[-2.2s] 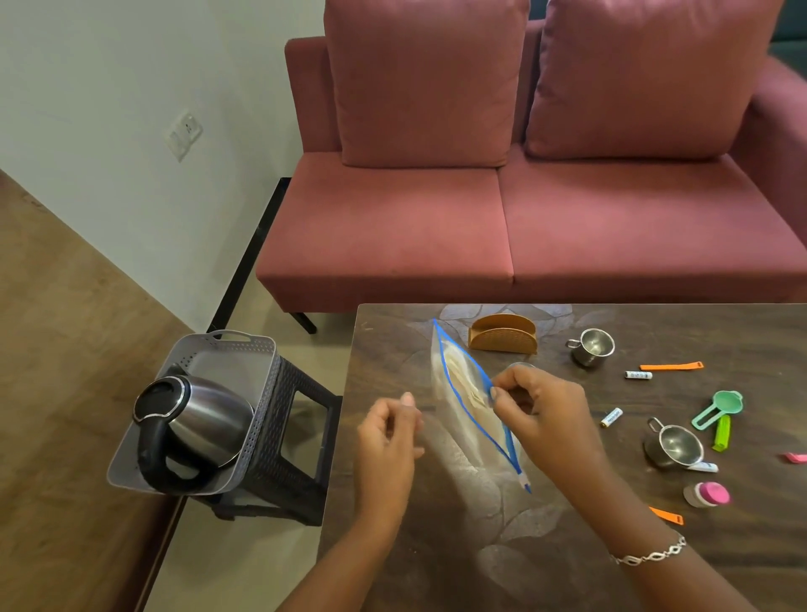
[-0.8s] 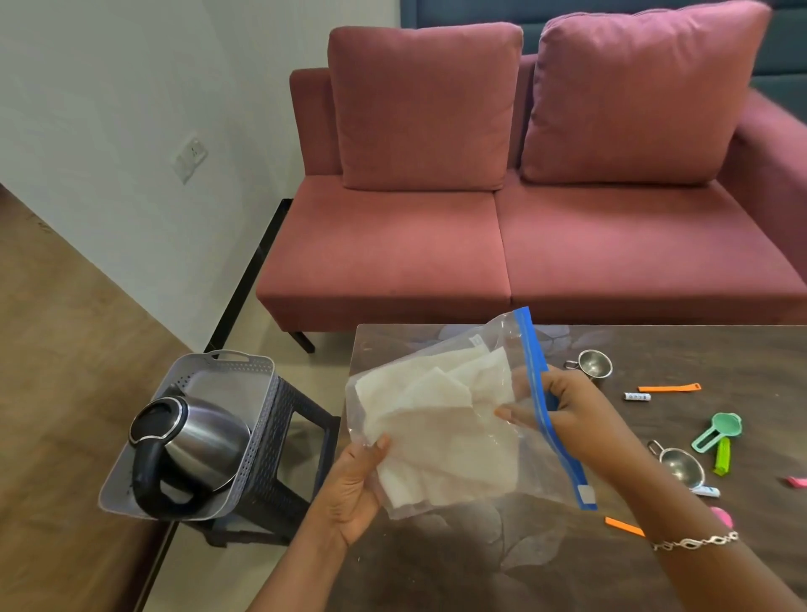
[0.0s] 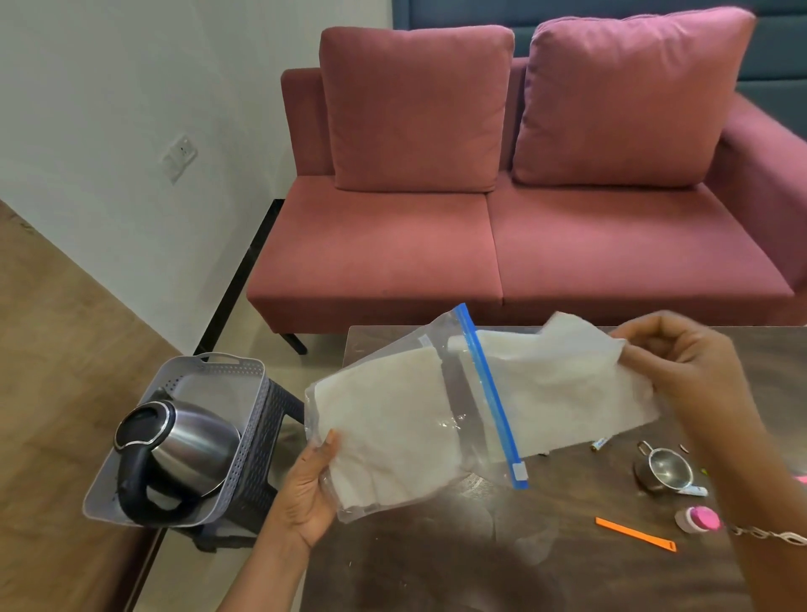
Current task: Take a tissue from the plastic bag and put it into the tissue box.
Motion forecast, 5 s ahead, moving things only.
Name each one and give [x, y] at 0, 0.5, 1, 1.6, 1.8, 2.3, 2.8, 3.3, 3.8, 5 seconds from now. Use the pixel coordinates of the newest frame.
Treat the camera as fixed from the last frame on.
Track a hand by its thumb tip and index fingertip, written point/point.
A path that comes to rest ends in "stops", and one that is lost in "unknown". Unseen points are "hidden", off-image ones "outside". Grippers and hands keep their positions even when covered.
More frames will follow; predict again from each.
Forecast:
clear zip bag of tissues: [406, 419] [388, 426] [396, 451] [383, 528] [373, 541] [392, 553] [399, 549] stops
white tissue: [561, 385] [565, 411] [484, 495] [378, 488] [368, 510] [385, 464] [409, 428] [436, 450] [424, 455] [444, 429]
left hand: [349, 433]/[359, 411] [334, 445]/[352, 428] [353, 493]/[356, 459] [336, 590]/[315, 565] [333, 555]/[318, 530] [342, 527]/[332, 528] [364, 462]/[336, 415] [390, 443]/[393, 425] [383, 428]/[387, 414] [396, 429]/[387, 430]
right hand: [613, 346]/[618, 340] [589, 373]/[585, 378] [469, 430]/[470, 418] [417, 488]/[398, 489] [408, 510]/[389, 514] [408, 478]/[408, 474] [423, 432]/[418, 427] [457, 421]/[458, 381] [479, 475]/[471, 418] [509, 413]/[506, 409]

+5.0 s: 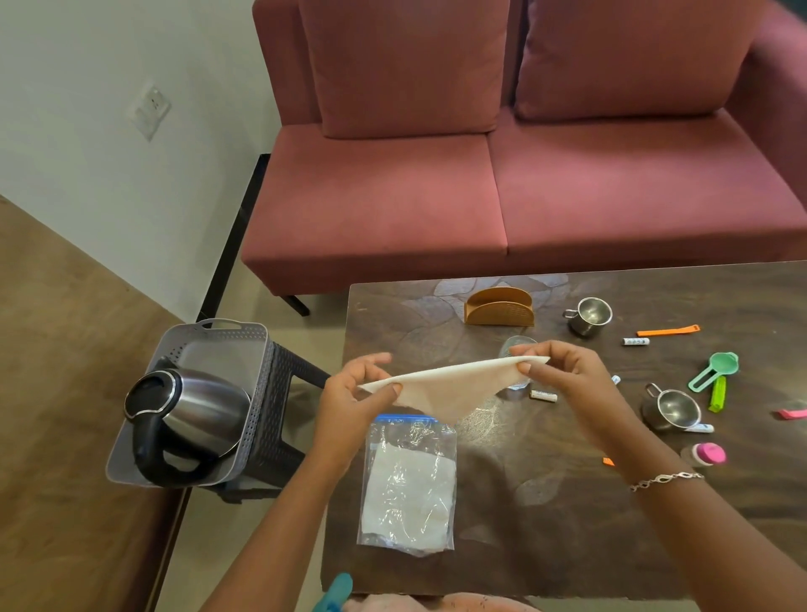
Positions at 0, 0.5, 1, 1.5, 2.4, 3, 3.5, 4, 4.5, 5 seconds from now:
white tissue: [454, 385] [479, 362] [481, 364] [517, 273] [486, 292] [475, 297] [451, 298] [407, 355] [407, 361] [431, 363]
brown wooden tissue holder: [498, 308] [498, 308] [498, 308] [498, 308] [498, 308] [487, 308] [459, 311] [416, 363] [413, 367] [432, 359]
left hand: [405, 387]/[395, 389] [419, 361]/[432, 355] [439, 386]/[441, 383] [485, 352]/[474, 312] [463, 355]/[465, 314] [407, 400]/[400, 368] [403, 409]/[394, 378] [388, 429]/[379, 396] [378, 443]/[371, 415] [368, 452]/[356, 455]
right hand: [520, 364]/[518, 361] [535, 372]/[463, 398] [493, 366]/[488, 362] [549, 286]/[545, 290] [504, 298]/[500, 286] [492, 315]/[494, 282] [474, 308]/[472, 294] [433, 357]/[426, 350] [428, 372]/[425, 351] [453, 441]/[461, 442]

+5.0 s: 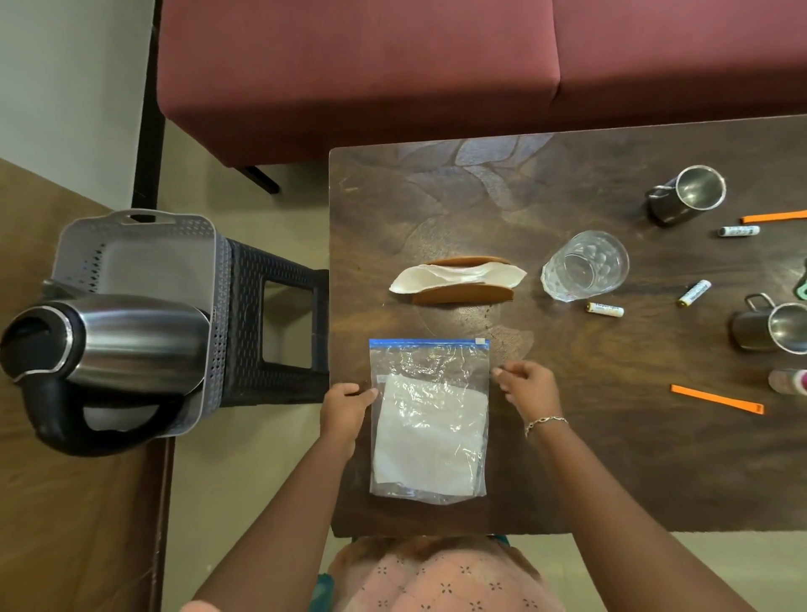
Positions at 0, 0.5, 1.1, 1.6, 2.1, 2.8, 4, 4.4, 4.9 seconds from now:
clear zip bag of tissues: [430, 420] [433, 417] [454, 372] [530, 410] [552, 458] [569, 512] [609, 459] [526, 466] [362, 407]
left hand: [376, 390]/[359, 389] [385, 408]/[381, 410] [412, 405]/[339, 348] [581, 432]/[560, 353] [587, 430]/[569, 403] [613, 460]/[546, 436] [477, 397]/[472, 340] [412, 381]/[322, 330] [293, 412]/[274, 367]
right hand: [487, 373]/[495, 372] [482, 375]/[488, 375] [528, 360]/[545, 374] [579, 391]/[581, 393] [606, 436]/[598, 412] [635, 465]/[634, 483] outside [584, 374]/[652, 259] [441, 333]/[420, 314]

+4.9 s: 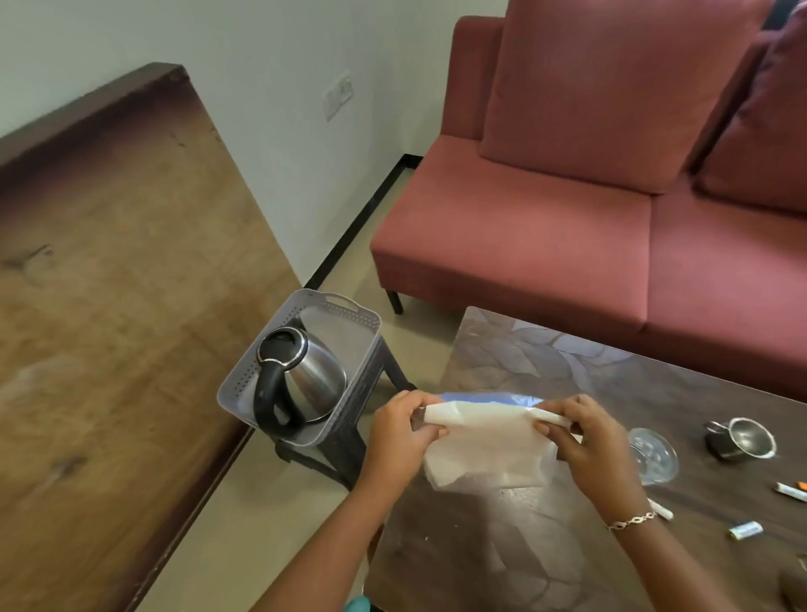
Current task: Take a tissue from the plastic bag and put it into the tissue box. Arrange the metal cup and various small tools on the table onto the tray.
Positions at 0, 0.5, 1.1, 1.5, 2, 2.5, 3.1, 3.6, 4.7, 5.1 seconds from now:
clear zip bag of tissues: [488, 439] [413, 325] [279, 323] [263, 380] [255, 376] [229, 368] stops
steel cup with handle: [796, 584] [796, 584] [796, 584] [796, 584] [796, 584] [796, 584] [796, 584] [796, 584] outside [720, 566]
left hand: [445, 431]/[446, 403] [345, 318]/[350, 311] [227, 335]/[229, 328] [224, 396]/[226, 389] [220, 377]/[216, 387] [366, 369]/[349, 352] [674, 492]/[633, 444] [798, 552]/[783, 498] [781, 582]/[783, 584] [685, 569]/[691, 567]
right hand: [536, 425]/[530, 407] [431, 298]/[437, 300] [289, 281]/[283, 282] [269, 329]/[261, 334] [289, 316]/[286, 316] [404, 370]/[402, 343] [704, 508]/[716, 470] outside outside [771, 484]/[763, 474]

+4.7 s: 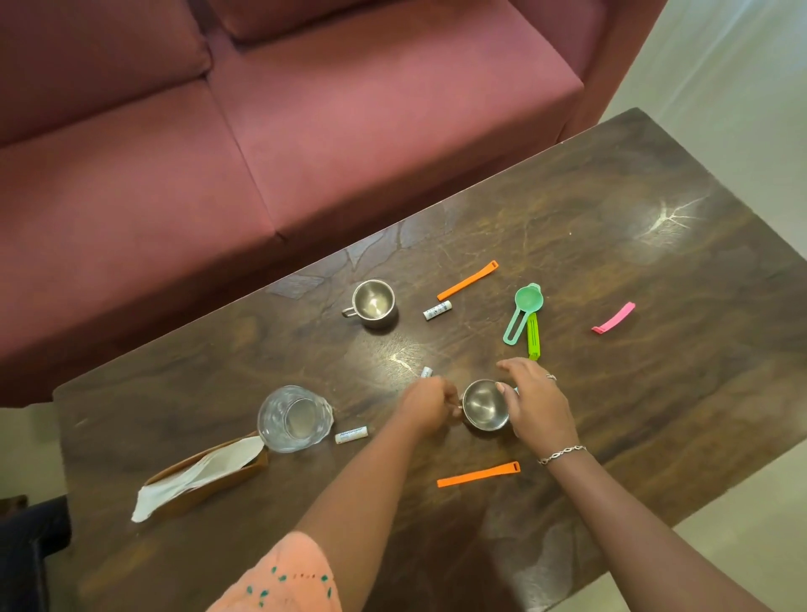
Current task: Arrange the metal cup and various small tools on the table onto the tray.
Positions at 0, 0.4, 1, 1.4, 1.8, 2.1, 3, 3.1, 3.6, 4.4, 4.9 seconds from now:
steel cup with handle: [485, 405] [388, 470] [301, 546] [277, 572] outside outside outside outside outside outside outside
steel cup with handle: [373, 303] [373, 303] [381, 299] [364, 306] [301, 307] [34, 448] outside outside outside outside outside
left hand: [453, 413]/[454, 413] [371, 503]/[359, 513] [302, 572]/[283, 599] [283, 599]/outside outside outside outside outside outside outside outside
right hand: [502, 383]/[498, 365] [387, 349]/[382, 340] [315, 345]/[326, 316] [350, 330]/[346, 337] [276, 350]/[275, 351] [6, 521]/outside outside outside outside outside outside

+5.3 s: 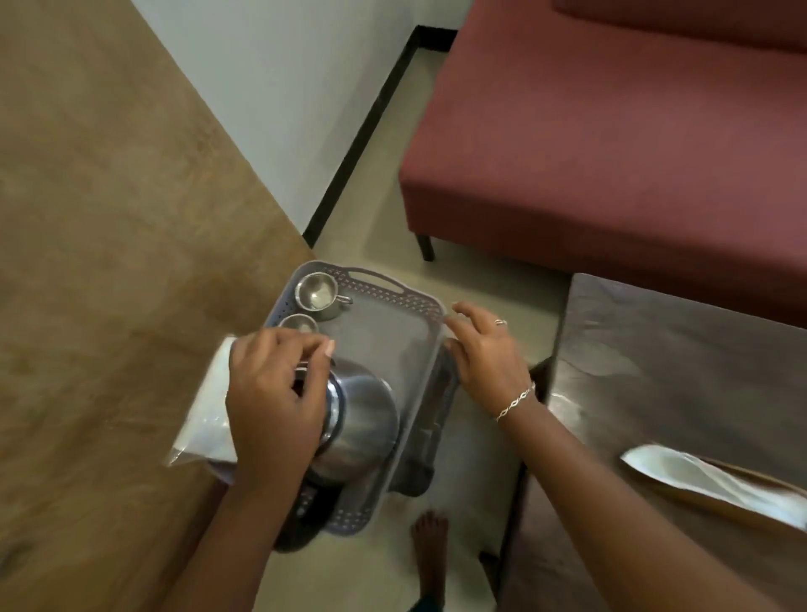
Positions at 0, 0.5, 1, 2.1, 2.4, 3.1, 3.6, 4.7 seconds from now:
orange bag clip: outside outside outside outside outside outside outside [385, 335]
orange bag clip: hidden outside outside outside outside outside outside [387, 297]
left hand: [325, 339]/[325, 343] outside outside outside outside outside outside [363, 305]/[364, 308]
right hand: [454, 343]/[451, 327] outside outside outside outside outside outside [410, 307]/[398, 295]

